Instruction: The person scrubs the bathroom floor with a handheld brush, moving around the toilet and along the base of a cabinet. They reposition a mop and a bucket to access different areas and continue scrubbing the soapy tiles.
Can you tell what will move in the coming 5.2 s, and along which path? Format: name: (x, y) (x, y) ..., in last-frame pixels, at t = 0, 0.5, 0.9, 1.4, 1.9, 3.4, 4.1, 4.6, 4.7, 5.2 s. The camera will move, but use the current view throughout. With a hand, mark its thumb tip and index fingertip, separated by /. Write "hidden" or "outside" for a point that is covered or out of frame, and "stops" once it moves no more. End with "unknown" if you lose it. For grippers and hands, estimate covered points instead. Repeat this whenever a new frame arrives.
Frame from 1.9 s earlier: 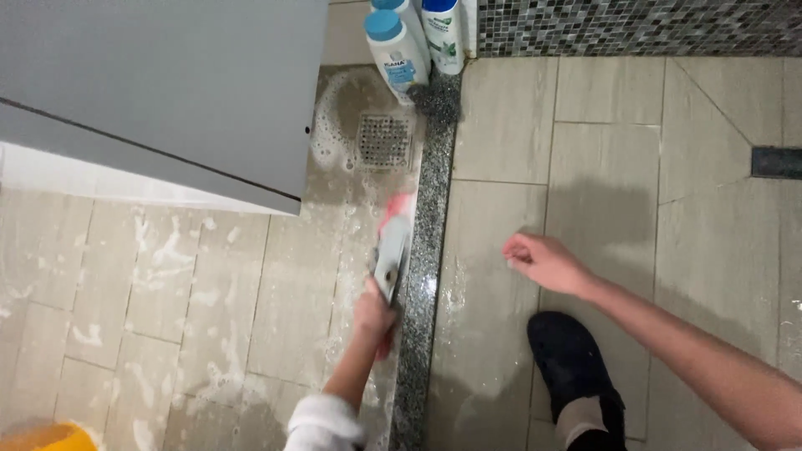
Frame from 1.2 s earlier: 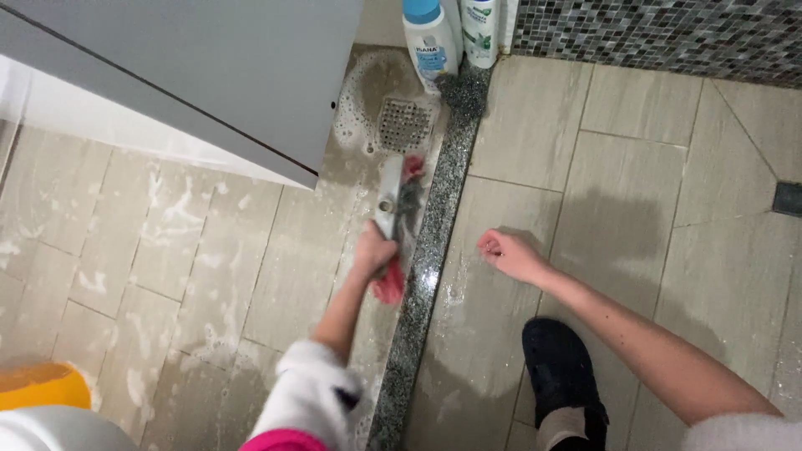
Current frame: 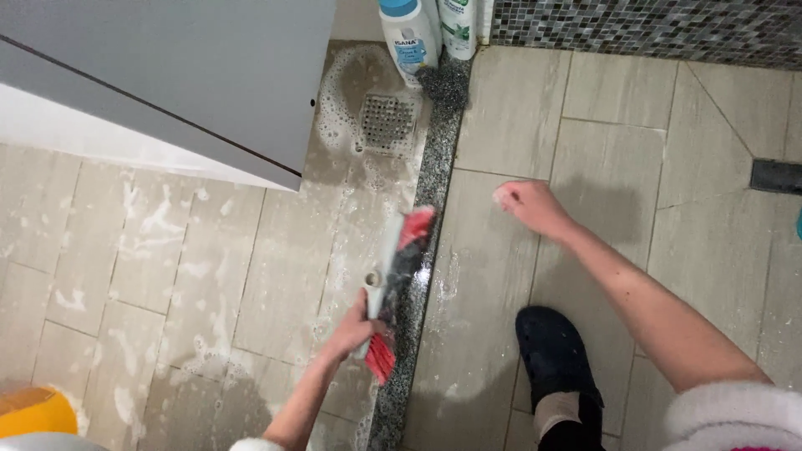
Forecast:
gray scrub brush with red and black bristles: (388, 286) (460, 242) (494, 233) (521, 217) (516, 183) (610, 233) (495, 258) (375, 276) (344, 279) (281, 309)
left hand: (398, 334)/(371, 289) (483, 293)/(445, 264) (459, 280)/(457, 257) (428, 281)/(425, 243) (423, 276)/(425, 240) (429, 198)/(418, 220) (209, 270)/(193, 303) outside outside outside
right hand: (502, 195)/(498, 203) (447, 264)/(471, 246) (484, 259)/(517, 242) (546, 236)/(521, 206) (531, 200)/(528, 188) (646, 263)/(640, 217) (534, 278)/(508, 239) (418, 279)/(377, 249) (388, 280)/(348, 252) (316, 310)/(288, 284)

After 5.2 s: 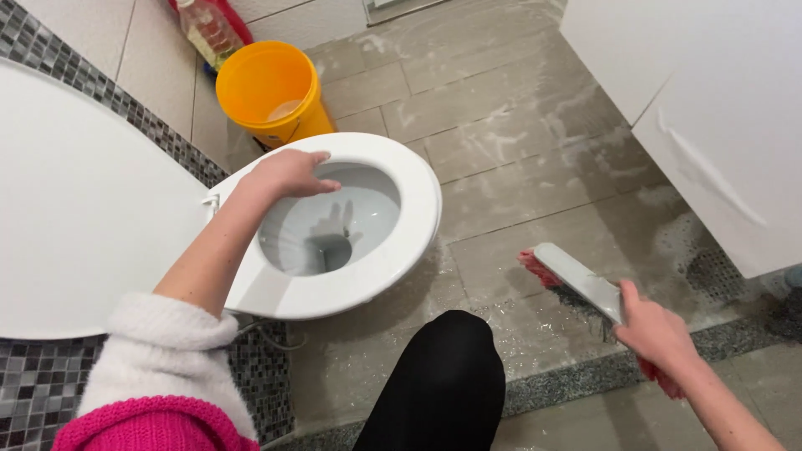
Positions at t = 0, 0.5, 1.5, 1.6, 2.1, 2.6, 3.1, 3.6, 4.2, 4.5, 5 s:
gray scrub brush with red and black bristles: (595, 296) (599, 306) (701, 421) (731, 423) outside outside (790, 448) outside outside outside outside
left hand: (338, 186)/(327, 153) (409, 209)/(418, 188) (580, 380)/(584, 366) (588, 376)/(606, 357) (611, 379)/(632, 357) (601, 384)/(627, 358) (605, 384)/(635, 359) (606, 369)/(639, 356) (629, 377)/(657, 357) (622, 376)/(657, 355) (633, 381)/(660, 353)
right hand: (625, 326)/(621, 292) (632, 338)/(632, 311) (718, 450)/(721, 447) outside outside outside outside outside outside (797, 429)/outside outside

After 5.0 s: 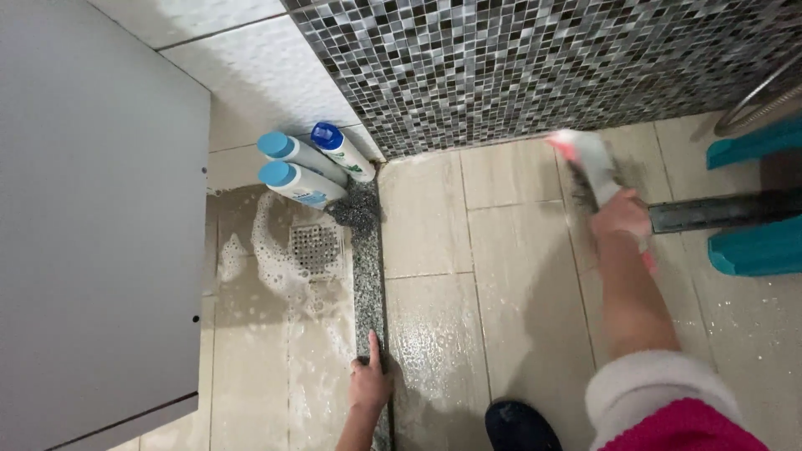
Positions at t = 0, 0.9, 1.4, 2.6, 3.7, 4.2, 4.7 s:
gray scrub brush with red and black bristles: (604, 188) (509, 233) (543, 272) (580, 269) (501, 222) (423, 193) (425, 199)
left hand: (390, 370)/(369, 333) (392, 366)/(370, 329) (394, 373)/(374, 334) (392, 372)/(372, 332) (390, 359)/(370, 327) (386, 358)/(368, 326) (379, 389)/(373, 354)
right hand: (595, 218)/(637, 191) (517, 261)/(530, 242) (534, 313)/(551, 300) (574, 294)/(597, 283) (518, 247)/(534, 223) (436, 216)/(445, 190) (445, 224)/(448, 194)

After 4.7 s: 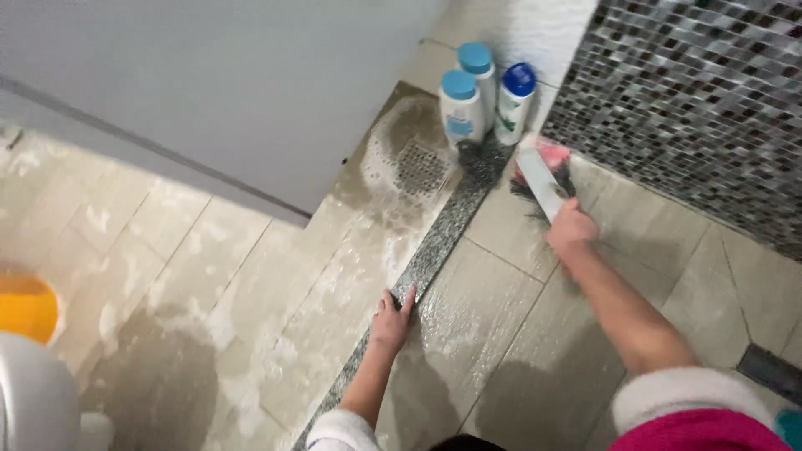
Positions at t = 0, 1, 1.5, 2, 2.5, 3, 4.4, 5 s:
gray scrub brush with red and black bristles: (551, 197) (476, 333) (460, 333) (387, 432) (467, 342) outside outside outside
left hand: (401, 319)/(413, 290) (320, 429)/(318, 401) outside outside outside outside outside outside
right hand: (553, 231)/(576, 207) (524, 351)/(500, 319) (499, 338)/(492, 326) (416, 422)/(405, 414) (502, 339)/(492, 324) outside outside outside

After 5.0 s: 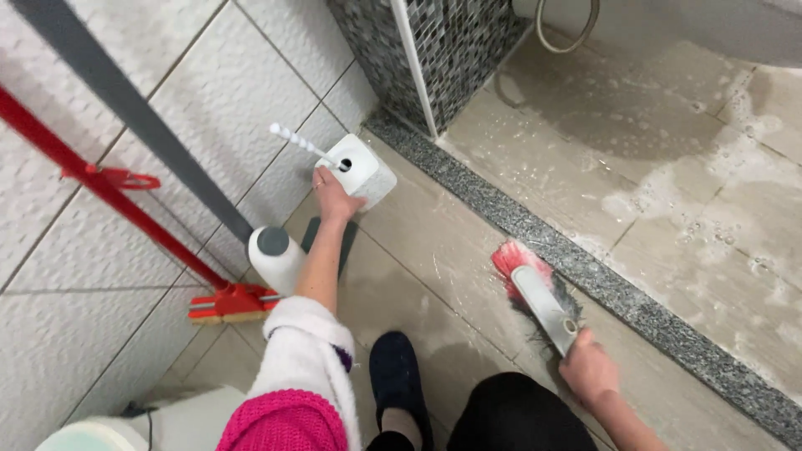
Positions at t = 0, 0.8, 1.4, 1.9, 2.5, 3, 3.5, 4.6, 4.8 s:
gray scrub brush with red and black bristles: (551, 314) (518, 299) (519, 298) (520, 300) (536, 299) (466, 242) (382, 181) (393, 166) (393, 158)
white toilet brush in square holder: (357, 173) (381, 179) (527, 160) (567, 160) (562, 165) stops
left hand: (367, 197)/(319, 168) (385, 197)/(348, 143) (522, 184)/(512, 122) (574, 190)/(545, 134) (444, 227)/(426, 206) (377, 303)/(375, 287) (345, 321)/(353, 303) (320, 321)/(313, 288) (320, 320)/(314, 287)
right hand: (567, 358)/(580, 347) (541, 338)/(545, 316) (537, 333)/(545, 317) (536, 333)/(543, 321) (553, 344)/(566, 308) (480, 277)/(487, 246) (390, 207)/(402, 177) (400, 185)/(419, 163) (394, 186)/(408, 173)

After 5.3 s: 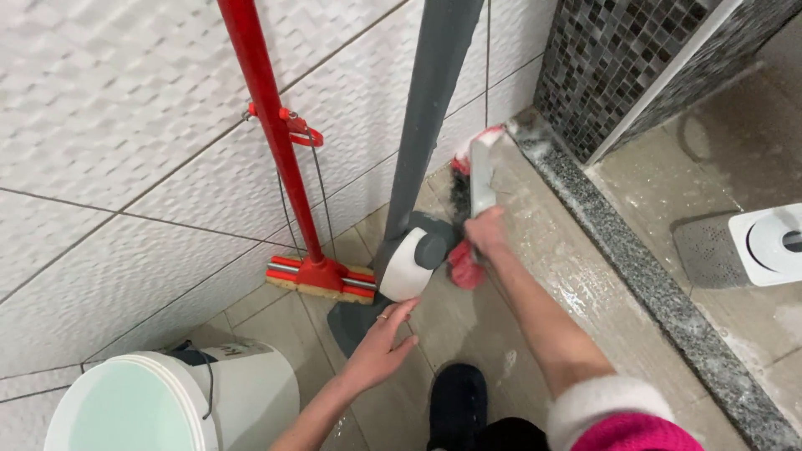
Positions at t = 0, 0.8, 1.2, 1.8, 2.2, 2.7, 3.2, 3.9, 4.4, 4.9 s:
gray scrub brush with red and black bristles: (477, 198) (495, 214) (515, 178) (463, 226) (537, 197) (548, 315) (505, 230) (598, 352) (528, 212) (588, 325)
left hand: (415, 338)/(421, 300) (418, 331)/(421, 300) (418, 329)/(420, 298) (419, 323)/(420, 293) (423, 327)/(420, 291) (432, 329)/(425, 291) (449, 336)/(443, 297) (465, 335)/(462, 301) (469, 338)/(466, 301) (427, 287)/(368, 253)
right hand: (473, 226)/(490, 215) (509, 240)/(506, 207) (504, 200)/(507, 200) (471, 255)/(483, 233) (544, 228)/(563, 210) (567, 353)/(573, 329) (519, 265)/(529, 251) (604, 392)/(630, 375) (535, 245)/(547, 236) (603, 378)/(617, 360)

